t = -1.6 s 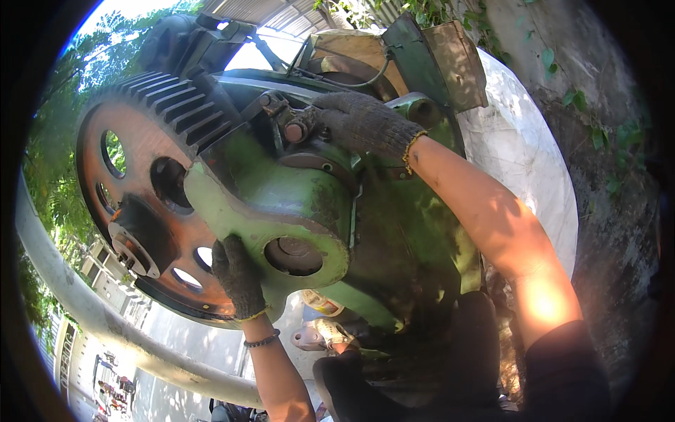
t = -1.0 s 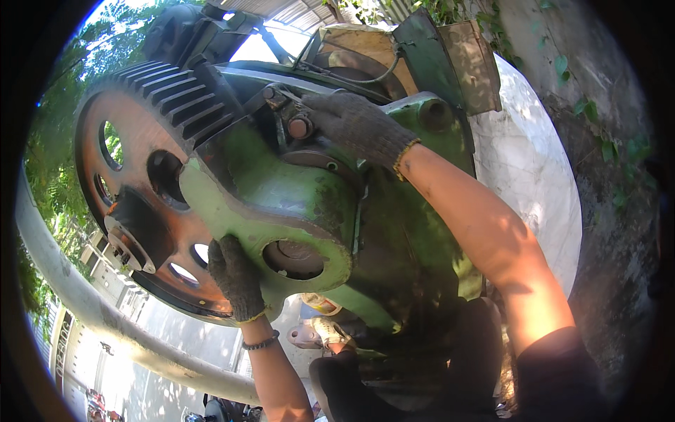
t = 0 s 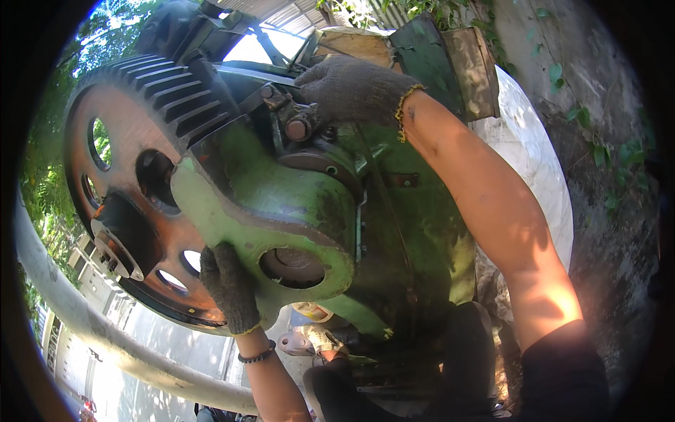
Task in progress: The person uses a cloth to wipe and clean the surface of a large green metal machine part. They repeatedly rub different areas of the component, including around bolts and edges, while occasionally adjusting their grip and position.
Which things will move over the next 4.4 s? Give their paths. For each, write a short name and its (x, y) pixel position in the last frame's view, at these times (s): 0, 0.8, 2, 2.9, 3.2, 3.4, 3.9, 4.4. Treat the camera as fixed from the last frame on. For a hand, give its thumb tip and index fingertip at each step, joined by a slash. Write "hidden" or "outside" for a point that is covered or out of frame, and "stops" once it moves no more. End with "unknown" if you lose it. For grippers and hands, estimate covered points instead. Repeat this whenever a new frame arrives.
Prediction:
flat metal scraper blade: (278, 79) (277, 79) hidden (298, 93) (296, 95) (296, 96) hidden hidden
left hand: (221, 247)/(228, 244) (223, 244)/(228, 241) (219, 242)/(225, 238) (218, 248)/(220, 242) (223, 257)/(212, 241) (219, 260)/(208, 244) (211, 260)/(201, 245) (215, 252)/(216, 244)
right hand: (333, 100)/(314, 97) (312, 117)/(312, 120) (323, 110)/(312, 94) (318, 109)/(318, 104) (307, 111)/(310, 106) (315, 130)/(307, 119) (301, 127)/(295, 115) (310, 134)/(303, 130)

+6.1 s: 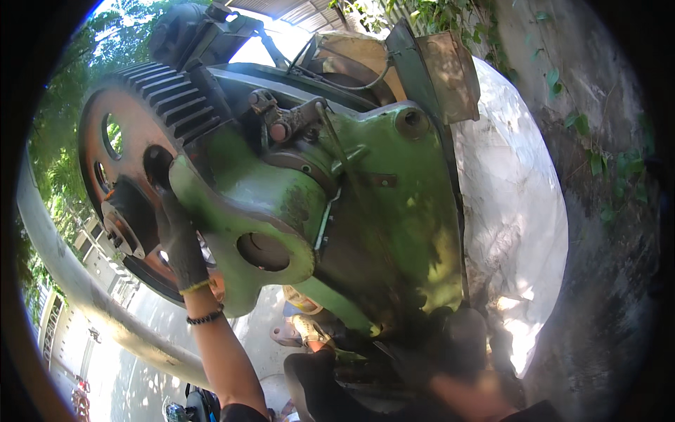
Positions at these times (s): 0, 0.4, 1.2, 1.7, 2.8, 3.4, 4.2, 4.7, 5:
flat metal scraper blade: hidden hidden hidden (292, 376) hidden outside hidden hidden hidden
dirty brownish-pink rag: hidden hidden outside outside outside outside (265, 397) (369, 347) (433, 263)
left hand: (169, 208)/(183, 201) (196, 140)/(184, 160) (235, 210)/(227, 212) (290, 394)/(287, 387) (286, 421)/outside outside (252, 397)/(254, 402) (299, 327)/(287, 311) (186, 263)/(185, 250)
right hand: (387, 351)/(380, 345) (416, 330)/(411, 320) (397, 315)/(391, 307) (309, 389)/(301, 383) (296, 415)/(287, 413) (302, 416)/(294, 415) (311, 377)/(300, 368) (399, 327)/(375, 328) (432, 270)/(433, 256)

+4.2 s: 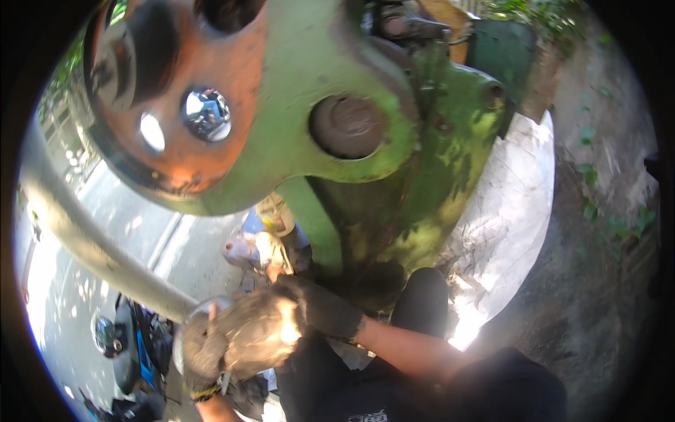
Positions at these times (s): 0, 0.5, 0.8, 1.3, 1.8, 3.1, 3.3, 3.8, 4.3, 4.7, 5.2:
dirty brownish-pink rag: (258, 330) (408, 285) (460, 222) (399, 21) (460, 44) (400, 14) (391, 13) outside (466, 122) (366, 264) (282, 348)
left hand: (223, 323)/(222, 328) (322, 241)/(312, 217) (203, 109)/(203, 95) (254, 76)/(245, 73) (256, 76)/(252, 78) (260, 80)/(255, 90) (264, 80)/(254, 85) (264, 76)/(259, 90) (265, 81)/(258, 91) (248, 228)/(219, 197) (272, 365)/(261, 359)
right hand: (293, 304)/(280, 290) (420, 273)/(400, 266) (450, 228)/(454, 216) (402, 36)/(397, 21) (470, 69)/(467, 56) (403, 40)/(394, 22) (404, 41)/(381, 27) (372, 21)/(364, 2) (461, 142)/(467, 112) (370, 257)/(364, 236) (302, 315)/(290, 291)

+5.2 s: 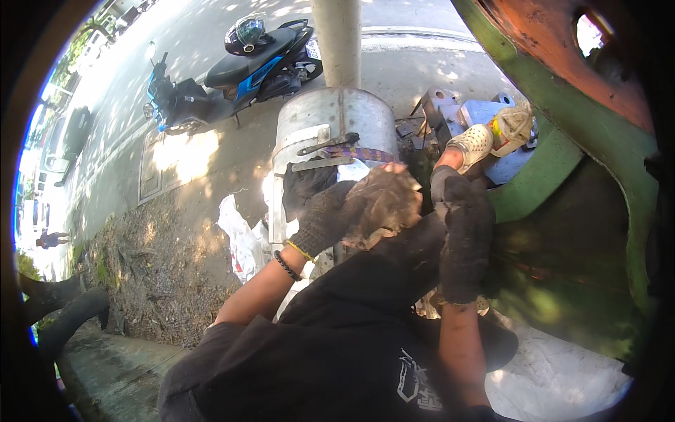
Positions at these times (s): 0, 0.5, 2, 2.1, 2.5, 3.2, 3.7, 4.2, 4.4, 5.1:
flat metal scraper blade: (321, 164) (322, 143) hidden hidden hidden hidden hidden hidden hidden hidden
dirty brownish-pink rag: (382, 205) (334, 214) hidden hidden hidden hidden hidden hidden hidden hidden
left hand: (360, 204)/(356, 188) (325, 168)/(320, 165) unknown
right hand: (458, 214)/(474, 188) (487, 224)/(489, 209) unknown

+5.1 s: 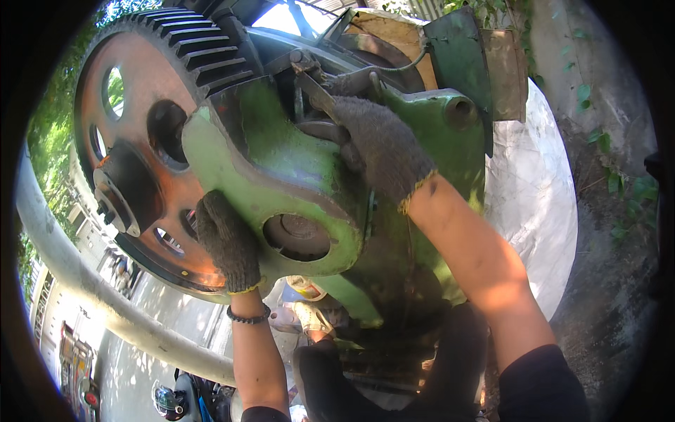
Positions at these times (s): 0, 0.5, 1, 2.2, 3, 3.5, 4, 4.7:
flat metal scraper blade: (314, 92) (291, 99) (364, 130) (346, 85) (310, 116) (302, 112) (307, 107) (305, 104)
left hand: (221, 206)/(213, 192) (218, 198)/(223, 198) (216, 197)/(227, 198) (232, 192)/(236, 195) (225, 196)/(233, 199) (227, 194)/(236, 199) (229, 192)/(236, 194) (234, 191)/(238, 192)
right hand: (330, 129)/(313, 114) (304, 126)/(308, 113) (389, 156)/(381, 136) (388, 98)/(364, 78) (340, 123)/(326, 111) (327, 123)/(320, 117) (326, 115)/(330, 111) (326, 114)/(331, 111)

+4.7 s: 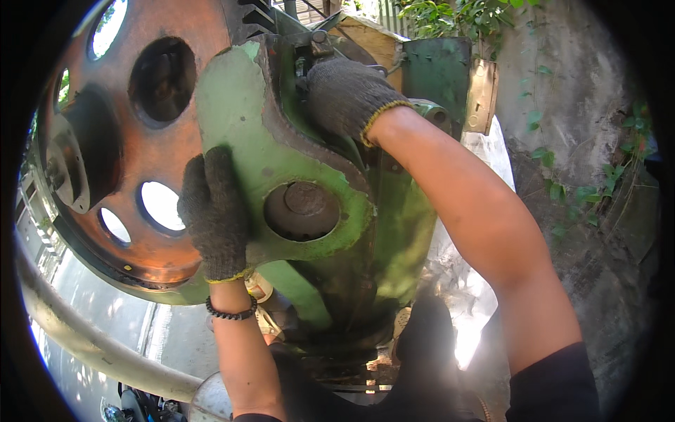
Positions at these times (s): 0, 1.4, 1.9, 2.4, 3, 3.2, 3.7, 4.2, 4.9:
flat metal scraper blade: (302, 83) hidden (374, 132) (448, 259) (388, 50) (386, 69) (395, 56) (376, 88) (377, 103)
left hand: (222, 155)/(218, 161) (220, 157)/(219, 166) (213, 162)/(214, 169) (178, 159)/(180, 158) (253, 63)/(190, 66) (247, 66)/(203, 59) (263, 60)/(190, 46) (250, 33)/(204, 41) (237, 78)/(211, 111)
right hand: (321, 97)/(323, 96) (307, 86)/(311, 86) (399, 160)/(391, 132) (452, 272)/(448, 261) (402, 79)/(398, 74) (396, 91)/(388, 87) (409, 85)/(403, 77) (394, 93)/(392, 96) (397, 111)/(400, 111)

